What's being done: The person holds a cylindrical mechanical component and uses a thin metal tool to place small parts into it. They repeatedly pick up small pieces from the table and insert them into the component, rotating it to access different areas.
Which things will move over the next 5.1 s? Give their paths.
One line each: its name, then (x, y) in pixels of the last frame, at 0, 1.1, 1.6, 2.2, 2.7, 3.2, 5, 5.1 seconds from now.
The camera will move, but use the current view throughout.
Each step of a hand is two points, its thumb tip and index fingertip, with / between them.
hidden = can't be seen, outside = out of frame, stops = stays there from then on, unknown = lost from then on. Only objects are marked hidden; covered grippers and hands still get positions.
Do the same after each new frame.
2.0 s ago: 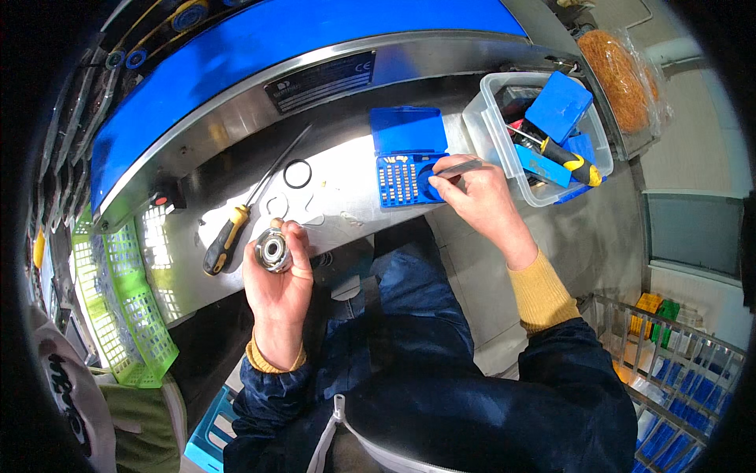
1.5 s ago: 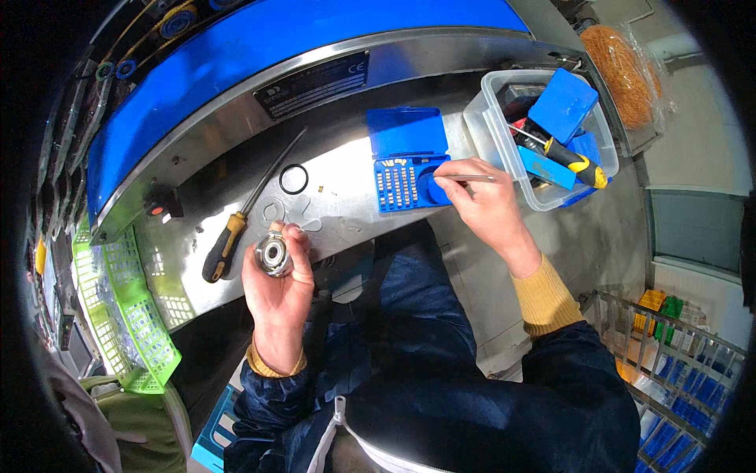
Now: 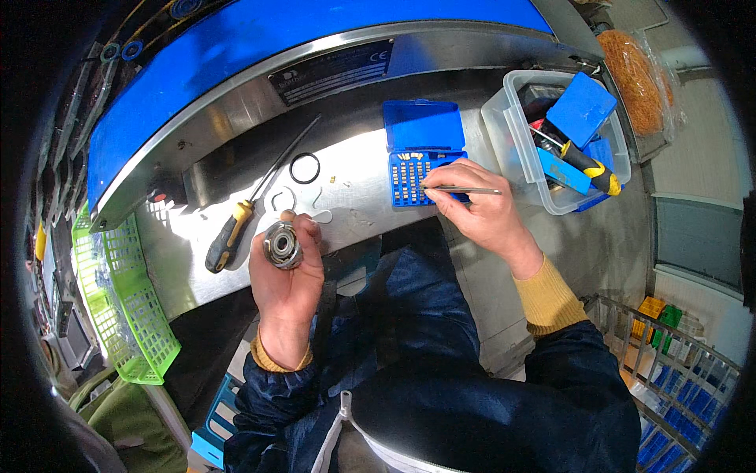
cylindrical metal component: (282, 245) (286, 242) (292, 238) stops
metal tweezers: (463, 190) (474, 178) (385, 235) (367, 271) (362, 286) (350, 295) (352, 304) (353, 304)
small brass pin: hidden (420, 182) (316, 250) (306, 276) (297, 275) (290, 266) hidden hidden
right hand: (432, 196)/(434, 185) (431, 187)/(430, 177) (350, 248)/(342, 236) (331, 279)/(325, 267) (324, 282)/(319, 273) (318, 280)/(309, 274) (318, 283)/(312, 278) (319, 283)/(313, 278)

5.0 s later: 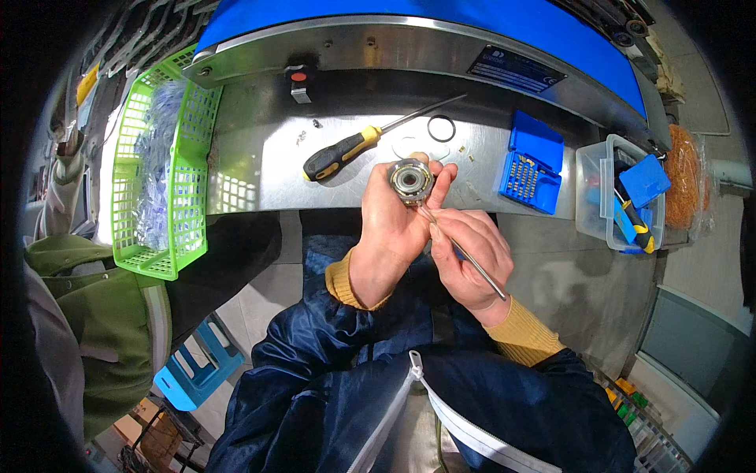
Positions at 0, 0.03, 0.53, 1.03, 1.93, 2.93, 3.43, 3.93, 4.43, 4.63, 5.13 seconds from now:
cylindrical metal component: (410, 180) (410, 180) (410, 179) (412, 179) (412, 180) (380, 177) (383, 179) (385, 178) (391, 178) stops
metal tweezers: (465, 254) (465, 254) (469, 249) (468, 249) (469, 250) (513, 183) (505, 163) (517, 166) (534, 196) (533, 195) (511, 154)
left hand: (398, 159)/(422, 157) (398, 159)/(422, 158) (396, 159)/(422, 158) (397, 159)/(424, 159) (402, 158)/(425, 158) (371, 157)/(391, 153) (372, 160)/(392, 154) (373, 158)/(395, 153) (381, 156)/(402, 153) stops
right hand: (434, 227)/(441, 218) (434, 227)/(441, 218) (435, 225)/(443, 216) (433, 224)/(442, 215) (434, 226)/(442, 214) (491, 176)/(496, 167) (484, 160)/(487, 154) (488, 165)/(486, 161) (507, 208)/(506, 196) (502, 204)/(501, 195) (485, 156)/(486, 151)

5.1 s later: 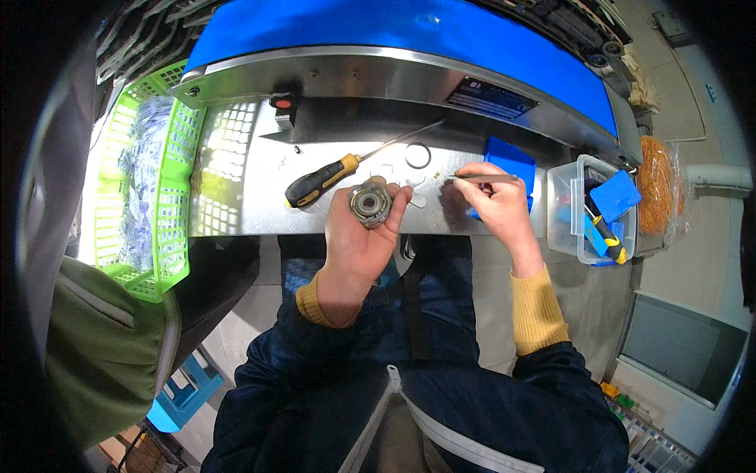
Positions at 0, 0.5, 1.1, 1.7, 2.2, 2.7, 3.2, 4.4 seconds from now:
metal tweezers: (484, 179) (472, 163) (486, 188) (494, 226) (455, 202) (453, 189) (452, 185) (456, 199)
small brass pin: (437, 175) (437, 176) (440, 174) (442, 199) (415, 202) (416, 199) (417, 202) (416, 206)
right hand: (460, 182)/(461, 176) (450, 168)/(454, 168) (459, 184)/(460, 178) (459, 211)/(462, 204) (431, 202)/(432, 196) (432, 202)/(426, 193) (430, 200)/(427, 193) (428, 207)/(426, 202)

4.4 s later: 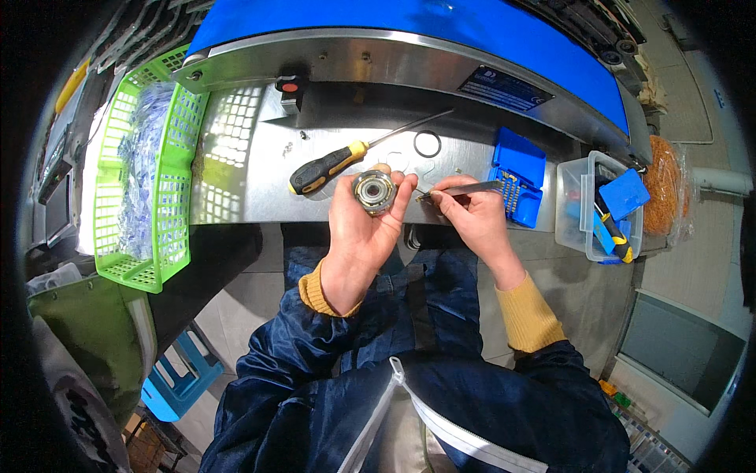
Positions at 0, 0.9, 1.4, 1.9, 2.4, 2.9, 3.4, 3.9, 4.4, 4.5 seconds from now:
cylindrical metal component: (373, 190) (364, 188) (357, 188) stops
metal tweezers: (464, 189) (430, 193) (423, 190) (468, 188) (475, 221) (436, 192) (450, 189) (466, 216) (455, 215) (454, 220)
left hand: (358, 171)/(384, 168) (349, 169)/(372, 166) (344, 168)/(364, 162) (344, 166)/(364, 164) stops
right hand: (435, 196)/(434, 191) (430, 207)/(426, 191) (427, 201)/(428, 194) (448, 195)/(443, 191) (456, 212)/(443, 217) (422, 203)/(430, 201) (424, 202)/(431, 201) (434, 212)/(436, 201) (429, 207)/(433, 199) (428, 209)/(433, 201)

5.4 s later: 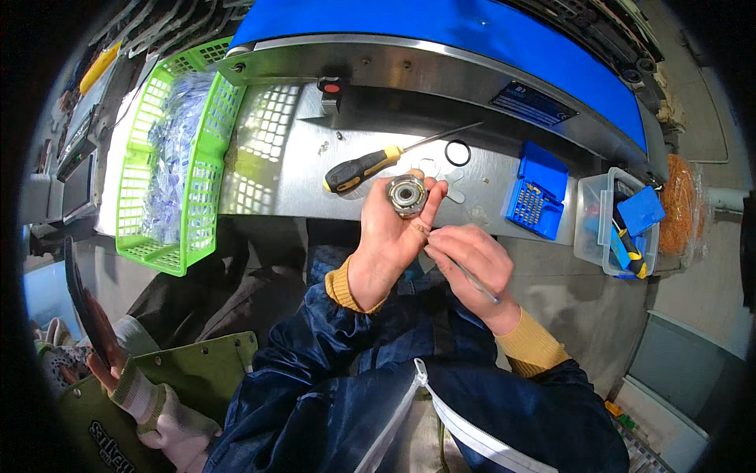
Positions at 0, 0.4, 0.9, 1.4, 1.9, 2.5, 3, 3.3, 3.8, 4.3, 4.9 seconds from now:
metal tweezers: (465, 271) (486, 231) (476, 238) (478, 246) (468, 263) (467, 262) (469, 257) (470, 257) (470, 263) (479, 248) (480, 248)
right hand: (431, 250)/(434, 237) (457, 227)/(453, 216) (453, 229)/(449, 219) (445, 237)/(449, 223) (434, 239)/(443, 226) (435, 238)/(443, 225) (437, 234)/(445, 222) (437, 231)/(444, 220) (435, 235)/(444, 222) (441, 233)/(451, 218) (441, 235)/(449, 219)

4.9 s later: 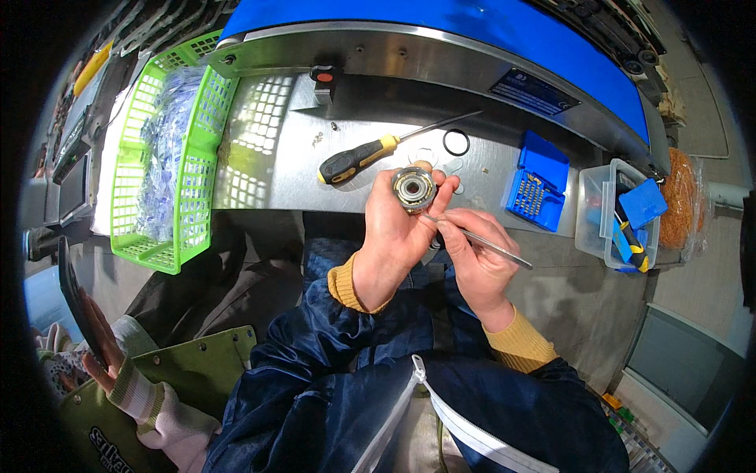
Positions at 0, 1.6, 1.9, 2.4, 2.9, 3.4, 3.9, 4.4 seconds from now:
cylindrical metal component: (413, 188) (415, 190) (414, 190) (406, 188) (392, 192) (405, 194) (423, 201) (426, 202)
metal tweezers: (480, 240) (483, 238) (483, 237) (522, 199) (468, 133) stops
left hand: (400, 167)/(426, 166) (400, 168)/(426, 168) (403, 168)/(425, 167) (395, 163)/(418, 166) (381, 168)/(406, 170) (394, 167)/(419, 173) (405, 172)/(436, 168) (400, 165)/(432, 161)
right hand: (439, 227)/(448, 210) (445, 222)/(450, 210) (444, 222)/(450, 209) (487, 206)/(493, 183) (478, 155)/(482, 142) (466, 186)/(451, 128) (435, 227)/(407, 162) (431, 230)/(407, 175)

